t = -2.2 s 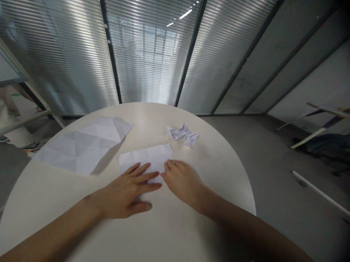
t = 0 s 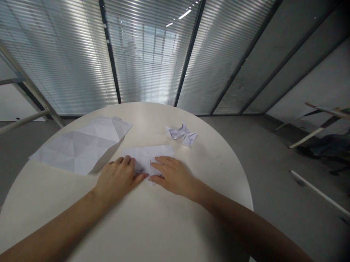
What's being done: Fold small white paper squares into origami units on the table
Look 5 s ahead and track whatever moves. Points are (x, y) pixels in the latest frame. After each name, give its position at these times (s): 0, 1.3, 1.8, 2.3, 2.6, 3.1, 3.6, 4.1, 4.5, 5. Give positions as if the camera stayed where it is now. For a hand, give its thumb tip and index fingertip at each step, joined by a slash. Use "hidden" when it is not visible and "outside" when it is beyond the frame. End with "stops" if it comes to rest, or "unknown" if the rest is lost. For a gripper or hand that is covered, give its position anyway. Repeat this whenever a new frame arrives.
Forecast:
white origami paper: (148, 161) (149, 165) (150, 165) (149, 165) (150, 165) (151, 167) (153, 172) (148, 156) (150, 164) (149, 161)
left hand: (146, 174)/(133, 168) (139, 166)/(147, 150) (139, 170)/(141, 171) (145, 174)/(146, 170) (141, 171)/(137, 172) (138, 164)/(140, 157) (139, 166)/(140, 147) (130, 158)/(118, 135) (138, 175)/(145, 171) (136, 166)/(138, 164)
right hand: (150, 181)/(151, 167) (159, 161)/(154, 157) (162, 168)/(157, 167) (157, 170)/(148, 165) (162, 169)/(160, 166) (165, 165)/(163, 148) (167, 171)/(165, 161) (173, 156)/(169, 158) (165, 171)/(165, 172) (161, 165)/(168, 167)

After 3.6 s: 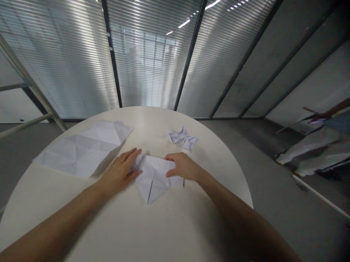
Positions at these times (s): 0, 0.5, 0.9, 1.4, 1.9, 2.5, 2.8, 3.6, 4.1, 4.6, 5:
white origami paper: (153, 175) (148, 160) (151, 167) (150, 164) (150, 162) (150, 163) (153, 158) (143, 160) (149, 167) (148, 168) (149, 165)
left hand: (139, 169)/(141, 150) (131, 161)/(120, 139) (138, 179)/(146, 174) (137, 169)/(138, 167) (138, 177)/(149, 175) (143, 179)/(147, 170) (138, 167)/(142, 160) (147, 169)/(149, 167) (144, 167)/(138, 175) (130, 163)/(125, 171) (132, 163)/(139, 159)
right hand: (167, 174)/(165, 164) (173, 159)/(169, 162) (166, 174)/(165, 176) (161, 168)/(168, 170) (159, 177)/(151, 174) (170, 170)/(168, 171) (172, 159)/(163, 154) (143, 180)/(145, 165) (156, 167)/(155, 154) (165, 164)/(161, 158) (169, 162)/(163, 160)

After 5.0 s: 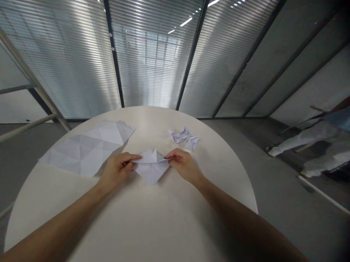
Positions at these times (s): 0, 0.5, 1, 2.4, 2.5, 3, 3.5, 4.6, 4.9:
white origami paper: (151, 165) (152, 171) (153, 172) (153, 173) (152, 173) stops
left hand: (134, 163)/(141, 160) (141, 175)/(142, 172) (144, 181)/(155, 178) (145, 186)/(153, 176) (143, 183)/(152, 174) (139, 181)/(145, 178) (136, 181)/(137, 184) (147, 196)/(152, 184) (147, 191)/(150, 183)
right hand: (171, 162)/(165, 160) (169, 174)/(164, 173) (164, 179)/(162, 179) (163, 187)/(156, 182) (162, 190)/(155, 184) (161, 194)/(154, 189) (160, 198)/(149, 186) (162, 181)/(159, 180) (162, 177)/(159, 178)

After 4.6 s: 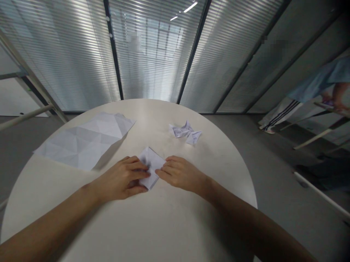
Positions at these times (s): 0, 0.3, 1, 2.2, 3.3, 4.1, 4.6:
white origami paper: (150, 167) (149, 166) (149, 159) (152, 182) (156, 181) (154, 168) (154, 167)
left hand: (146, 190)/(151, 178) (146, 185)/(150, 177) (141, 169)/(144, 168) (149, 172)/(150, 155) (148, 178)/(154, 170) (147, 189)/(156, 180) (143, 167)/(147, 160)
right hand: (162, 175)/(158, 174) (161, 172)/(158, 172) (159, 167)/(157, 162) (154, 172)/(152, 167) (161, 174)/(159, 171) (162, 181)/(157, 168) (167, 162)/(161, 159)

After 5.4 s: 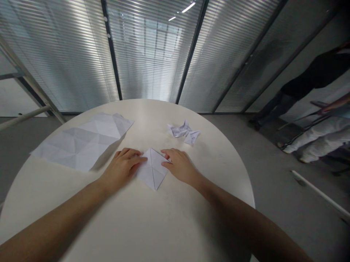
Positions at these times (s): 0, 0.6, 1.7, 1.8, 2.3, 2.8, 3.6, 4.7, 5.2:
white origami paper: (153, 168) (152, 158) (152, 161) (152, 161) (152, 169) (153, 168) (152, 160) (145, 173) (146, 173)
left hand: (140, 163)/(148, 159) (133, 161)/(138, 161) (140, 163)/(141, 150) (140, 163)/(141, 152) (137, 167)/(141, 168) (146, 172)/(144, 165) (144, 163)/(142, 144) (150, 176)/(149, 166) (150, 177)/(148, 167)
right hand: (164, 163)/(161, 154) (167, 155)/(165, 160) (166, 159)/(162, 147) (166, 158)/(163, 150) (167, 168)/(162, 168) (154, 176)/(157, 157) (156, 162)/(160, 162) (141, 187)/(149, 159) (141, 185)/(145, 158)

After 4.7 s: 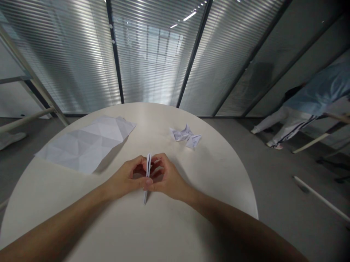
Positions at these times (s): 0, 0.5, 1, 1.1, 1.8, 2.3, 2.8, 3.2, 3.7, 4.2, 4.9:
white origami paper: (148, 177) (148, 177) (148, 175) (148, 175) (150, 172) (150, 172) (150, 173) (148, 168) (153, 167) (154, 172) (152, 176)
left hand: (153, 180)/(151, 169) (152, 180)/(150, 170) (144, 170)/(148, 161) (142, 169)/(149, 161) (141, 175)/(141, 175) (143, 166)/(137, 166) (142, 167)/(150, 161) (142, 162)/(146, 156) (139, 172)/(149, 173) (148, 176)/(147, 172) (143, 172)/(145, 173)
right hand: (143, 190)/(151, 163) (143, 189)/(148, 162) (156, 174)/(150, 158) (158, 172)/(151, 159) (159, 176)/(159, 174) (158, 165)/(164, 166) (157, 169)/(153, 162) (157, 165)/(158, 166) (161, 171)/(162, 173) (162, 174)/(159, 169) (162, 175)/(159, 175)

